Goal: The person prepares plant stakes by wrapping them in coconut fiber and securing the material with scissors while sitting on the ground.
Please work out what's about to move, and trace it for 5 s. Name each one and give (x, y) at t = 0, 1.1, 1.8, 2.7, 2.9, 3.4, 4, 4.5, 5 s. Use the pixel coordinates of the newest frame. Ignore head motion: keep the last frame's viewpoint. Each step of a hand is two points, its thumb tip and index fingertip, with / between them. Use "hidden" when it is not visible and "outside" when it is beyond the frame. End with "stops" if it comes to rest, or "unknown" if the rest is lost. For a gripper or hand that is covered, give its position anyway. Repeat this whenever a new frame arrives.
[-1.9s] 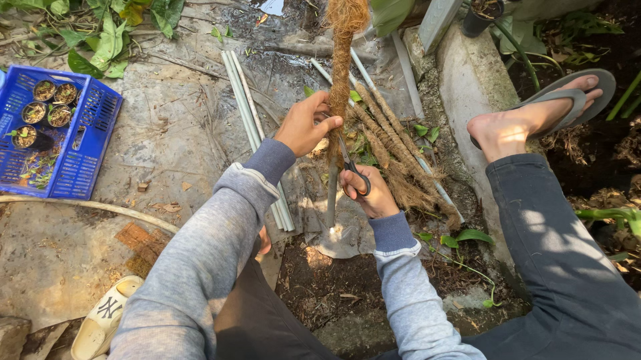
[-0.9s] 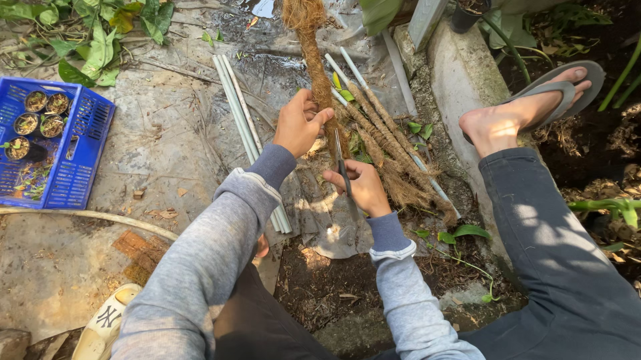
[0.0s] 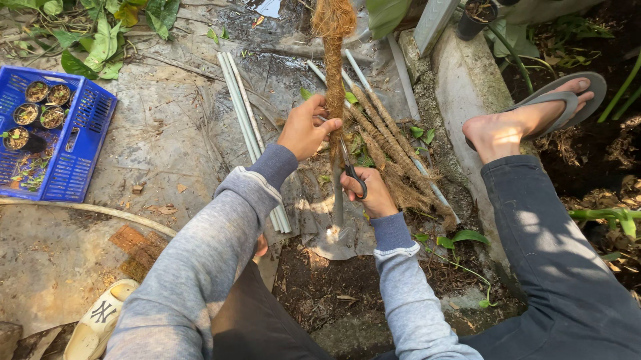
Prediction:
pale stake wrapped in bunched coconut fiber: (335, 98) (346, 110) (325, 99) (353, 112) (343, 105) (351, 105) (334, 97) (338, 95) (341, 95)
black-handled scissors: (349, 167) (372, 163) (405, 158) (389, 159) (395, 158) (380, 154) (358, 172) stops
left hand: (339, 122)/(333, 102) (347, 136)/(337, 119) (326, 119)/(328, 105) (353, 140)/(356, 122) (347, 133)/(346, 115) (352, 135)/(350, 115) (337, 121)/(344, 102) (340, 120)/(347, 100) (344, 123)/(349, 104)
right hand: (339, 178)/(339, 185) (361, 165)/(365, 157) (388, 161)/(405, 154) (371, 157)/(383, 151) (372, 159)/(384, 153) (372, 162)/(381, 153) (354, 190)/(349, 189) (357, 187)/(351, 193) (342, 186)/(350, 186)

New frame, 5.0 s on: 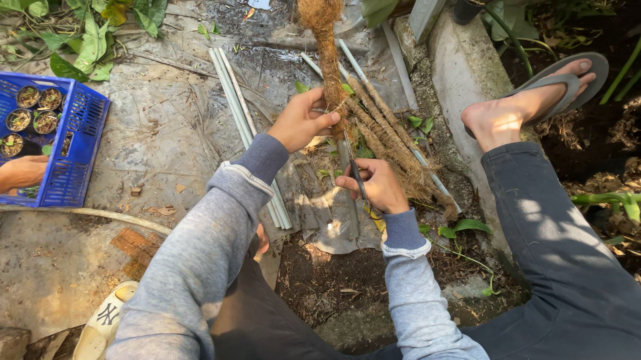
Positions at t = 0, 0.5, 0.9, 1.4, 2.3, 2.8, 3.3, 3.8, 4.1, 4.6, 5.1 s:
left hand: (337, 117)/(342, 97) (329, 117)/(334, 95) (332, 118)/(334, 100) (338, 123)/(339, 102) (336, 121)/(337, 100) (333, 122)/(337, 104) (337, 125)/(339, 102) (338, 126)/(342, 111) (331, 115)/(335, 103) (330, 116)/(333, 97) (330, 117)/(335, 95)
right hand: (337, 182)/(346, 181) (359, 186)/(347, 193) (346, 186)/(347, 190) (348, 184)/(347, 189) (350, 181)/(345, 187) (341, 184)/(340, 189) (346, 178)/(346, 185) (338, 179)/(344, 185) (327, 185)/(340, 186) (340, 184)/(342, 189) (341, 186)/(342, 191)

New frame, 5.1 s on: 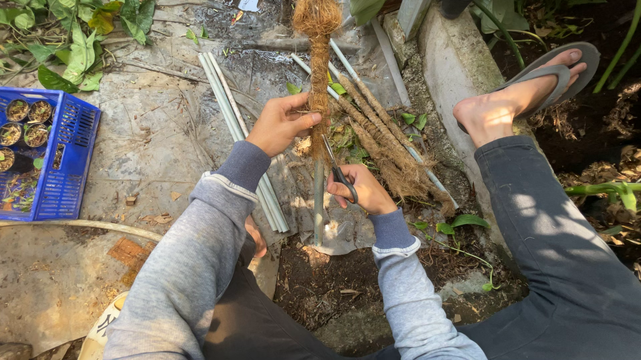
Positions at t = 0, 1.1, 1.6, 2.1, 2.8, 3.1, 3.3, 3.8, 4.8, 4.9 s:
left hand: (318, 118)/(322, 96) (326, 122)/(330, 104) (328, 125)/(336, 108) (318, 111)/(321, 103) (310, 104)/(315, 104) (318, 112)/(324, 107) (324, 115)/(328, 113) (319, 110)/(319, 112) (322, 115)/(322, 114) (320, 115)/(322, 111)
right hand: (330, 187)/(333, 192) (328, 179)/(331, 185) (328, 178)/(335, 185) (320, 181)/(331, 181) (321, 186)/(330, 190) (329, 184)/(334, 189) (335, 183)/(340, 188) (321, 178)/(333, 182) (334, 175)/(334, 183) (331, 174)/(334, 181)

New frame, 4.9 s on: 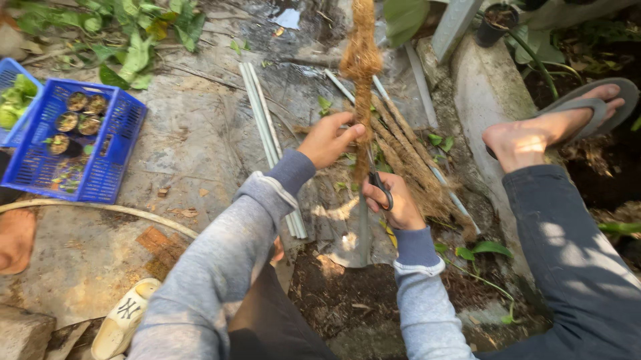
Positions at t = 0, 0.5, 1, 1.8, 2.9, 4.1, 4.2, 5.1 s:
pale stake wrapped in bunched coconut fiber: (363, 116) (373, 108) (375, 118) (391, 112) (397, 130) stops
black-handled scissors: (374, 174) (383, 167) (420, 155) (411, 159) (421, 159) (422, 160) (423, 161) (409, 169)
left hand: (362, 132)/(364, 128) (372, 122)/(366, 115) (380, 128)/(375, 116) (390, 158)/(381, 123) (388, 164)/(382, 142) (384, 168)/(383, 149) (383, 169)/(386, 143) (396, 149)/(379, 151)
right hand: (368, 188)/(368, 195) (369, 176)/(372, 179) (394, 152)/(408, 147) (393, 164)/(400, 149) (399, 164)/(408, 148) (401, 163)/(410, 149) (403, 163)/(410, 149) (395, 166)/(400, 158)

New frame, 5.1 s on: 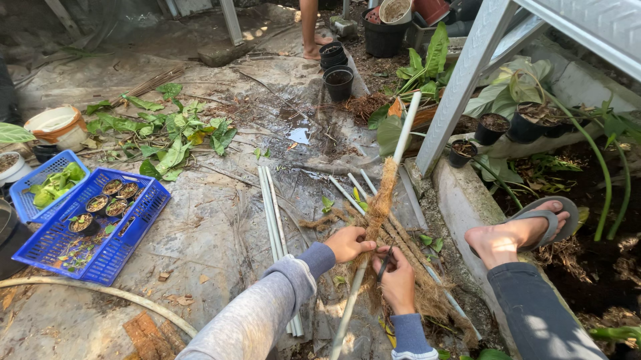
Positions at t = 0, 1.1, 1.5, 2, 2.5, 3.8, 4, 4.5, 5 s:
pale stake wrapped in bunched coconut fiber: (373, 230) (355, 208) (345, 205) (350, 209) stops
black-handled scissors: (386, 262) (392, 254) (356, 263) (361, 262) (365, 264) (363, 263) (363, 263) (360, 266) (367, 265)
left hand: (374, 245)/(360, 246) (358, 216)/(356, 211) (350, 211)/(342, 213) (355, 217)/(352, 210) (360, 224)/(350, 215) (357, 222)/(346, 218) (359, 225)/(346, 218) (356, 218)/(339, 217) (359, 221)/(346, 219)
right hand: (373, 259)/(378, 252) (371, 258)/(379, 241) (346, 277)/(349, 280) (354, 274)/(353, 280) (354, 277)/(357, 282) (353, 277)/(355, 282) (355, 277)/(356, 283) (345, 274)/(356, 279) (370, 274)/(359, 283)

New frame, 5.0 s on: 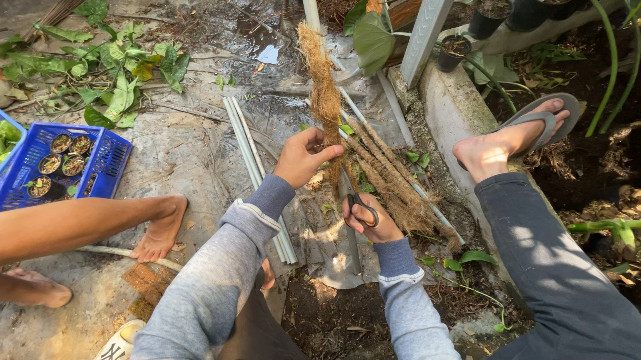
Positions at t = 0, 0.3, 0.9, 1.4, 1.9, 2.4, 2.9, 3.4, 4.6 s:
right hand: (356, 206)/(346, 215) (359, 205)/(348, 215) (331, 209)/(343, 211) (334, 211)/(339, 213) (338, 209)/(342, 214) (334, 207)/(338, 213) (347, 205)/(342, 212) (335, 206)/(338, 216) (340, 205)/(342, 213)

